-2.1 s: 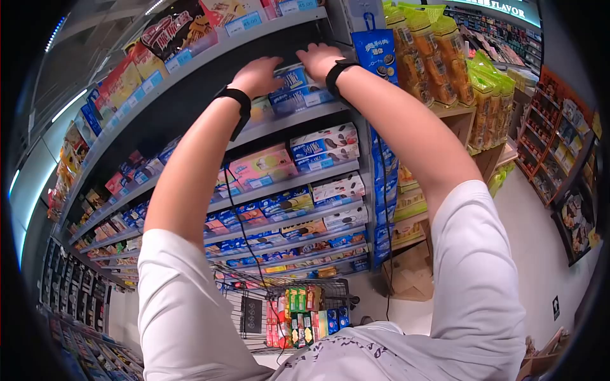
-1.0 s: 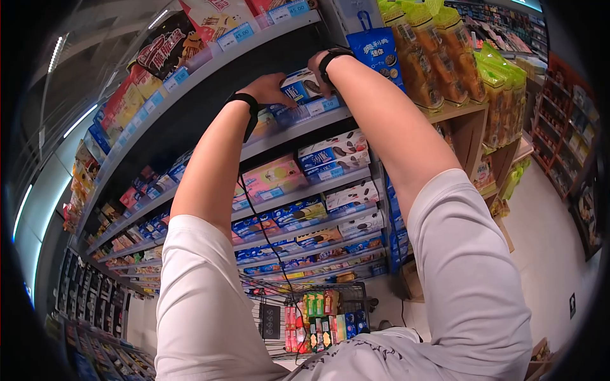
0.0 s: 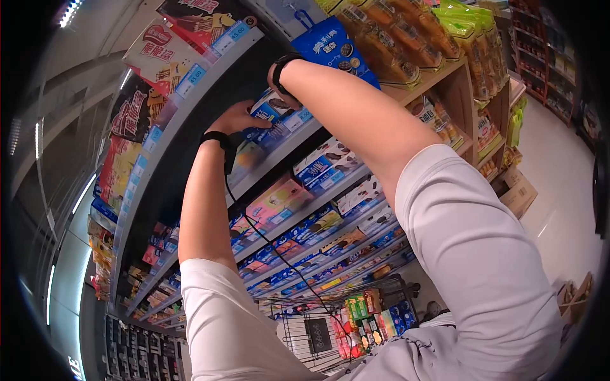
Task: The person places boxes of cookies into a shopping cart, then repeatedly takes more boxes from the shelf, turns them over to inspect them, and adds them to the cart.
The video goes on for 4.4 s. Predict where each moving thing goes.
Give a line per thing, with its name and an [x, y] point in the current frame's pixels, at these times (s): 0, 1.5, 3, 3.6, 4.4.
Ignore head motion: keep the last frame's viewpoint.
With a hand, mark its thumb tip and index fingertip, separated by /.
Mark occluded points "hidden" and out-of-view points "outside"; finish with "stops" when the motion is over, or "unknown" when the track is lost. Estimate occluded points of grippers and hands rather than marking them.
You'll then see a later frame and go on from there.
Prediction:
blue and white Oreo Thins box: [272, 108] [245, 103] [350, 355] [322, 346] [287, 375]
blue and white Oreo Thins box: hidden [256, 125] [366, 361] [326, 366] outside
left hand: [270, 126]/[264, 110] [238, 129]/[228, 105] [348, 369]/[345, 361] [301, 371]/[321, 368] [269, 380]/[279, 373]
right hand: [305, 109]/[295, 96] [270, 101]/[247, 67] [357, 336]/[358, 331] [333, 356]/[340, 341] outside/[296, 374]

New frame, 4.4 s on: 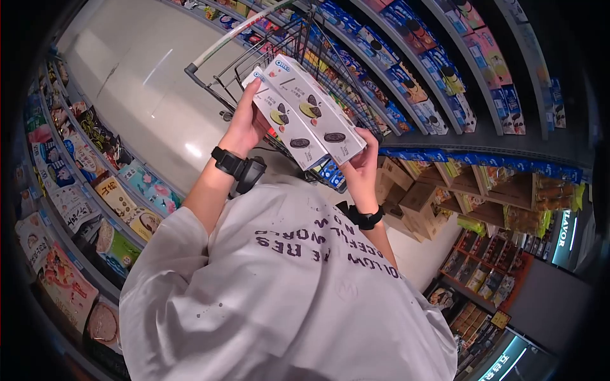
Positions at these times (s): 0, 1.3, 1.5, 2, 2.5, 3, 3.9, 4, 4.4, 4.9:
blue and white Oreo Thins box: [318, 107] [322, 125] [319, 131] [305, 153] [308, 127] [297, 118] [298, 131] [297, 134] [299, 143] [316, 135]
blue and white Oreo Thins box: [284, 120] [295, 138] [297, 155] [289, 171] [297, 155] [323, 158] [305, 168] [305, 166] [321, 173] [373, 167]
left hand: [257, 79]/[274, 82] [293, 91]/[289, 84] [289, 104]/[294, 92] [282, 128]/[283, 128] [277, 103]/[275, 107] [266, 89]/[268, 106] [270, 104]/[274, 120] [272, 109]/[275, 125] [282, 119]/[280, 136] [300, 115]/[303, 97]
right hand: [334, 158]/[356, 128] [313, 167]/[325, 123] [328, 179]/[328, 132] [332, 170]/[321, 145] [330, 166]/[348, 138] [351, 185]/[361, 152] [344, 160]/[329, 167] [344, 158]/[330, 165] [355, 160]/[339, 168] [374, 199]/[392, 184]

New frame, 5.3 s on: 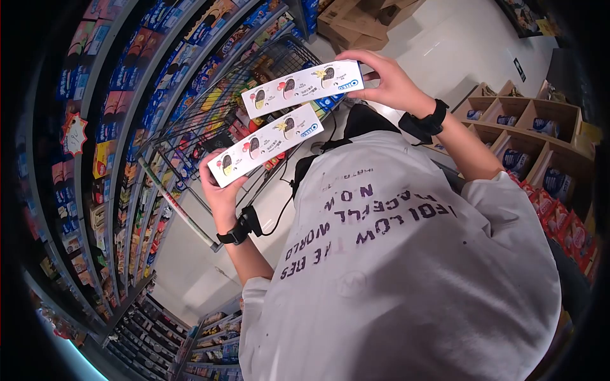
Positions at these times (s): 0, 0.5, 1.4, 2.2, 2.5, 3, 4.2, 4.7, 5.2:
blue and white Oreo Thins box: [266, 146] [271, 100] [313, 14] [326, 10] [327, 6] outside [295, 31] [297, 36] [297, 62]
blue and white Oreo Thins box: [302, 89] [344, 38] [376, 18] [353, 21] [352, 19] [352, 14] [332, 49] [324, 46] [326, 70]
left hand: [249, 176]/[217, 154] [239, 128]/[216, 118] [265, 37]/[274, 36] [309, 34]/[303, 37] [301, 36]/[300, 38] [295, 45]/[297, 45] [276, 89]/[289, 81] [285, 66]/[272, 73] [283, 103]/[273, 109]
right hand: [352, 94]/[338, 58] [389, 38]/[375, 18] outside outside outside outside outside/[303, 4] [313, 2]/[312, 20] [324, 20]/[314, 38]

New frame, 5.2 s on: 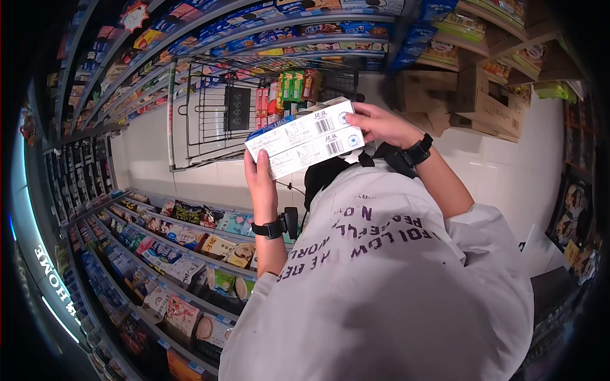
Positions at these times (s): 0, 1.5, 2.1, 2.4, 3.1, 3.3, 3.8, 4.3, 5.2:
blue and white Oreo Thins box: [299, 127] [194, 150] [197, 141] [189, 151] [229, 142] [238, 144] [212, 139] [222, 142] [327, 96]
blue and white Oreo Thins box: [312, 151] [204, 173] [188, 173] [166, 190] [172, 202] [183, 200] [160, 167] [168, 160] [256, 113]
left hand: [260, 151]/[259, 141] [183, 186]/[172, 166] [176, 180]/[178, 175] [160, 191]/[158, 185] [179, 204]/[153, 187] [181, 195]/[158, 183] [172, 186]/[153, 179] [179, 180]/[161, 164] [259, 151]/[234, 127]
right hand: [347, 115]/[337, 114] [212, 134]/[213, 115] [211, 123]/[211, 124] [193, 134]/[197, 124] [205, 146]/[206, 139] [211, 141]/[210, 141] [205, 135]/[193, 153] [213, 137]/[204, 165] [301, 110]/[278, 126]

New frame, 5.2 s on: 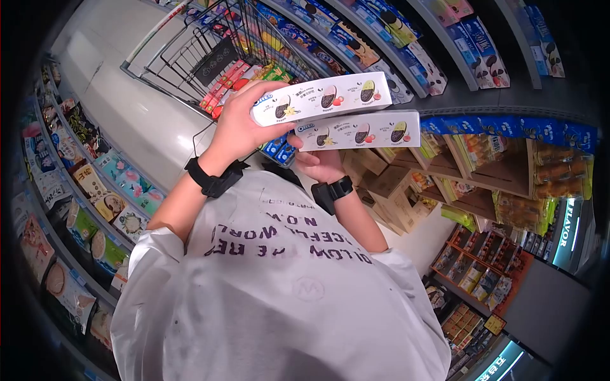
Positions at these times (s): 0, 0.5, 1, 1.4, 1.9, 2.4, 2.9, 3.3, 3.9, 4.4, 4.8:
blue and white Oreo Thins box: [357, 131] [337, 112] [307, 110] [288, 104] [281, 119] [246, 120] [227, 78] [278, 72] [271, 128] [312, 102] [309, 91]
blue and white Oreo Thins box: [321, 99] [284, 105] [271, 135] [272, 133] [257, 139] [223, 148] [200, 100] [251, 83] [264, 142] hidden hidden
left hand: [290, 127]/[285, 88] [302, 148]/[291, 114] [291, 165]/[287, 140] [291, 163]/[286, 144] [264, 180]/[259, 152] [237, 183]/[235, 158] [186, 137]/[193, 114] unknown
right hand: [324, 121]/[299, 117] [348, 129]/[323, 129] [351, 121]/[328, 117] [319, 126]/[301, 115] [296, 172]/[275, 147] [270, 176]/[252, 149] [221, 128]/[215, 110] [262, 110]/[266, 93] [297, 145]/[288, 126] [327, 104]/[326, 100] [324, 101]/[326, 99]

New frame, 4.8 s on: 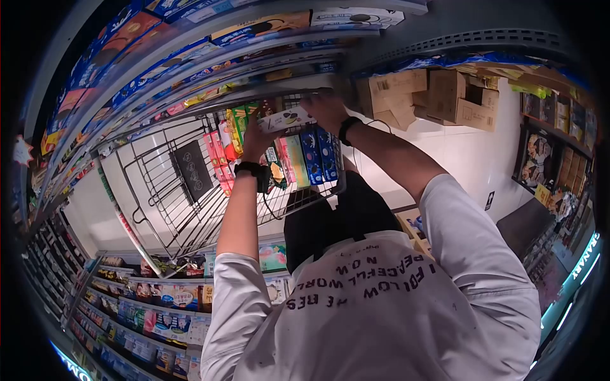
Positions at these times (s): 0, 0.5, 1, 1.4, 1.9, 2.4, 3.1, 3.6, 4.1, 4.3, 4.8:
blue and white Oreo Thins box: [285, 119] [294, 118] [292, 118] [290, 117] [302, 114] [301, 128] [301, 130] [301, 143] [301, 158] stops
left hand: [282, 133]/[262, 111] [281, 133]/[270, 109] [281, 132]/[274, 107] [283, 131]/[275, 112] [295, 127]/[292, 108] [289, 139]/[290, 122] [294, 146]/[289, 123] [261, 172]/[244, 161] [166, 254]/[155, 250] [147, 259]/[137, 256] unknown
right hand: [310, 112]/[309, 107] [318, 116]/[314, 108] [307, 126]/[306, 115] [309, 126]/[308, 116] [301, 126]/[305, 106] [306, 140]/[307, 127] [303, 140]/[302, 124] [318, 155]/[311, 127] [362, 151]/[360, 141] [372, 168]/[368, 161] unknown

